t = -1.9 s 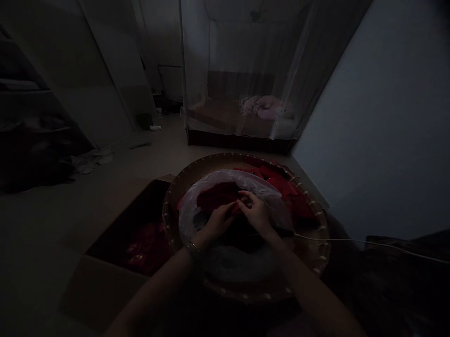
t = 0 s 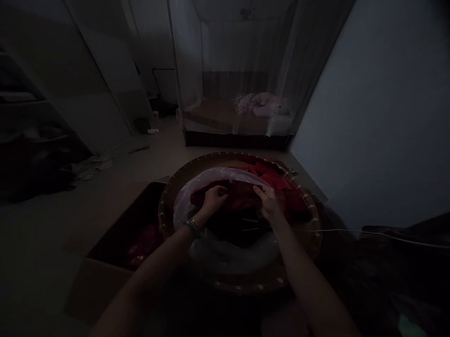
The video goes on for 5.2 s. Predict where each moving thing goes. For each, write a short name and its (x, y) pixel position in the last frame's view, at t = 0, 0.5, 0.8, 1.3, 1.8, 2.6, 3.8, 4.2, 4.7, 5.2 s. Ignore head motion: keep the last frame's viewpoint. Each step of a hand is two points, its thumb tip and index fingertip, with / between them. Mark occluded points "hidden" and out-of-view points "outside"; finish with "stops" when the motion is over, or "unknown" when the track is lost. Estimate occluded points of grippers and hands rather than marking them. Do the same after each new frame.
small red foil pouch: (240, 193) (237, 199) (231, 204) (230, 206) (224, 203) (211, 201) (211, 200) (211, 200) (212, 201) (216, 205)
left hand: (225, 198)/(227, 191) (227, 196)/(229, 195) (224, 200)/(228, 197) (227, 214)/(227, 196) (221, 210)/(222, 197) (216, 203)/(213, 192) (215, 202)/(212, 191) (216, 202)/(212, 192) (217, 204)/(213, 192) (221, 210)/(220, 196)

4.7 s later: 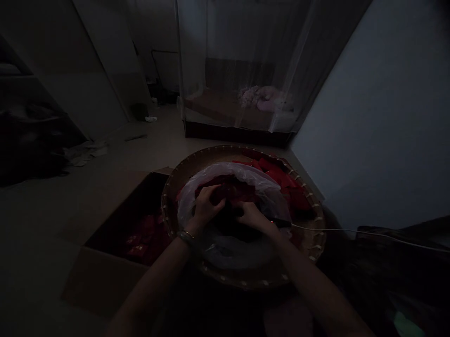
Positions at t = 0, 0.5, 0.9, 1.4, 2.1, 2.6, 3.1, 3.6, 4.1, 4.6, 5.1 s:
small red foil pouch: (218, 195) (223, 199) stops
left hand: (223, 198)/(220, 186) (228, 205)/(227, 191) (229, 207)/(230, 193) (229, 209)/(231, 194) (230, 209)/(231, 194) (229, 209)/(231, 195) (230, 208)/(230, 193) stops
right hand: (238, 217)/(230, 212) (251, 198)/(249, 190) (243, 197)/(234, 192) (242, 202)/(233, 195) (240, 199)/(230, 192) (240, 193)/(233, 190) (234, 205)/(235, 187) (238, 197)/(230, 196) (234, 208)/(236, 186) (236, 196)/(232, 192) (243, 190)/(238, 185)

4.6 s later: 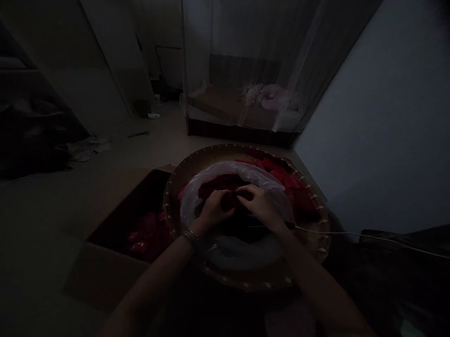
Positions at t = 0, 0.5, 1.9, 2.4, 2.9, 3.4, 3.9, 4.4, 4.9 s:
small red foil pouch: (230, 200) (229, 200) (229, 200) (228, 201) (237, 200) (238, 204) (241, 205) (237, 198) (241, 206)
black corded heat sealer: (274, 224) (274, 224) (274, 224) (274, 224) (274, 224) (274, 224) (274, 224) (272, 220) (278, 209)
left hand: (232, 207)/(231, 193) (233, 209)/(230, 192) (232, 209)/(231, 193) (233, 209)/(231, 192) (237, 214)/(237, 201) (238, 204)/(237, 200) (244, 201)/(242, 198) (244, 205)/(242, 201) (248, 215)/(246, 207)
right hand: (240, 196)/(236, 192) (247, 190)/(242, 185) (244, 191)/(241, 184) (234, 202)/(233, 201) (243, 199)/(243, 203) (242, 201)/(241, 185) (249, 195)/(249, 198) (260, 231)/(254, 212) (265, 215)/(262, 201)

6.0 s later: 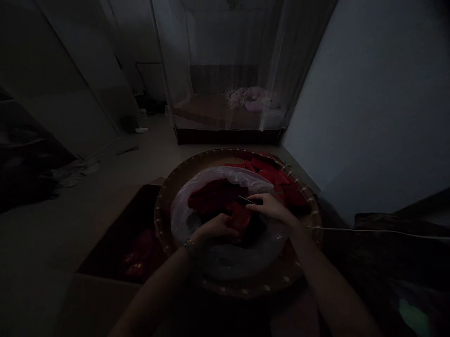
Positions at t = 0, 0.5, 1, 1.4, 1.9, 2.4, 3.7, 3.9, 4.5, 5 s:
small red foil pouch: (238, 220) (239, 217) (239, 218) (241, 216) (240, 215) (240, 215) (239, 204) (172, 201) hidden hidden
black corded heat sealer: (262, 208) (266, 206) (263, 206) (265, 206) (266, 206) (264, 205) (273, 226) stops
left hand: (242, 238)/(242, 232) (241, 233)/(241, 227) (242, 236)/(241, 230) (242, 233)/(241, 229) (242, 231)/(240, 227) (241, 231)/(240, 226) (237, 222)/(237, 218) (206, 190)/(211, 194) (223, 200)/(217, 190) (222, 200)/(219, 197)

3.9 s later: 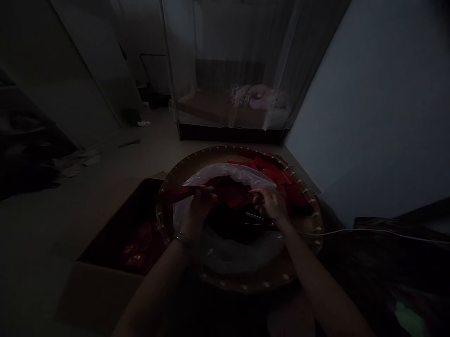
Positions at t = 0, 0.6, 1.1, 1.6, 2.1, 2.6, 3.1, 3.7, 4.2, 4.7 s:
small red foil pouch: hidden (233, 195) (236, 200) (236, 204) (237, 204) (237, 201) (237, 197) (234, 201) (232, 204) (216, 201)
left hand: (210, 186)/(215, 190) (226, 197)/(220, 187) (224, 197)/(222, 194) (235, 206)/(232, 204) (236, 206)/(233, 204) (230, 204)/(231, 201) (228, 199)/(228, 196) (222, 190)/(230, 190) (227, 213)/(231, 199) (220, 205)/(218, 193)
right hand: (264, 188)/(249, 192) (243, 196)/(237, 195) (247, 193)/(244, 184) (245, 196)/(238, 184) (244, 197)/(237, 191) (244, 197)/(245, 200) (246, 199)/(245, 200) (242, 197)/(233, 201) (242, 195)/(231, 203) unknown

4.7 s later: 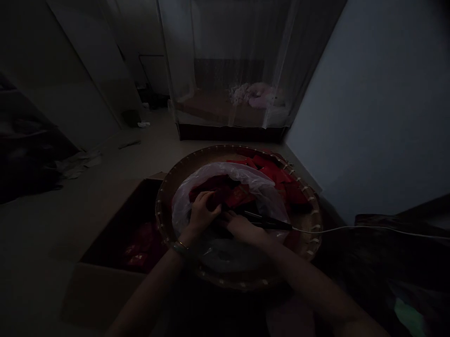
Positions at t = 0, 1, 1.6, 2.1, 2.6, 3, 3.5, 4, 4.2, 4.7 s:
handful of dark tea leaves: hidden hidden hidden hidden hidden (245, 195) (247, 195) (246, 193) (240, 192) (232, 196)
left hand: (218, 204)/(216, 192) (218, 203)/(216, 192) (218, 204)/(216, 193) (217, 204)/(216, 193) (220, 207)/(220, 194) (221, 209)/(222, 196) (222, 210)/(222, 196) (223, 211)/(224, 198) stops

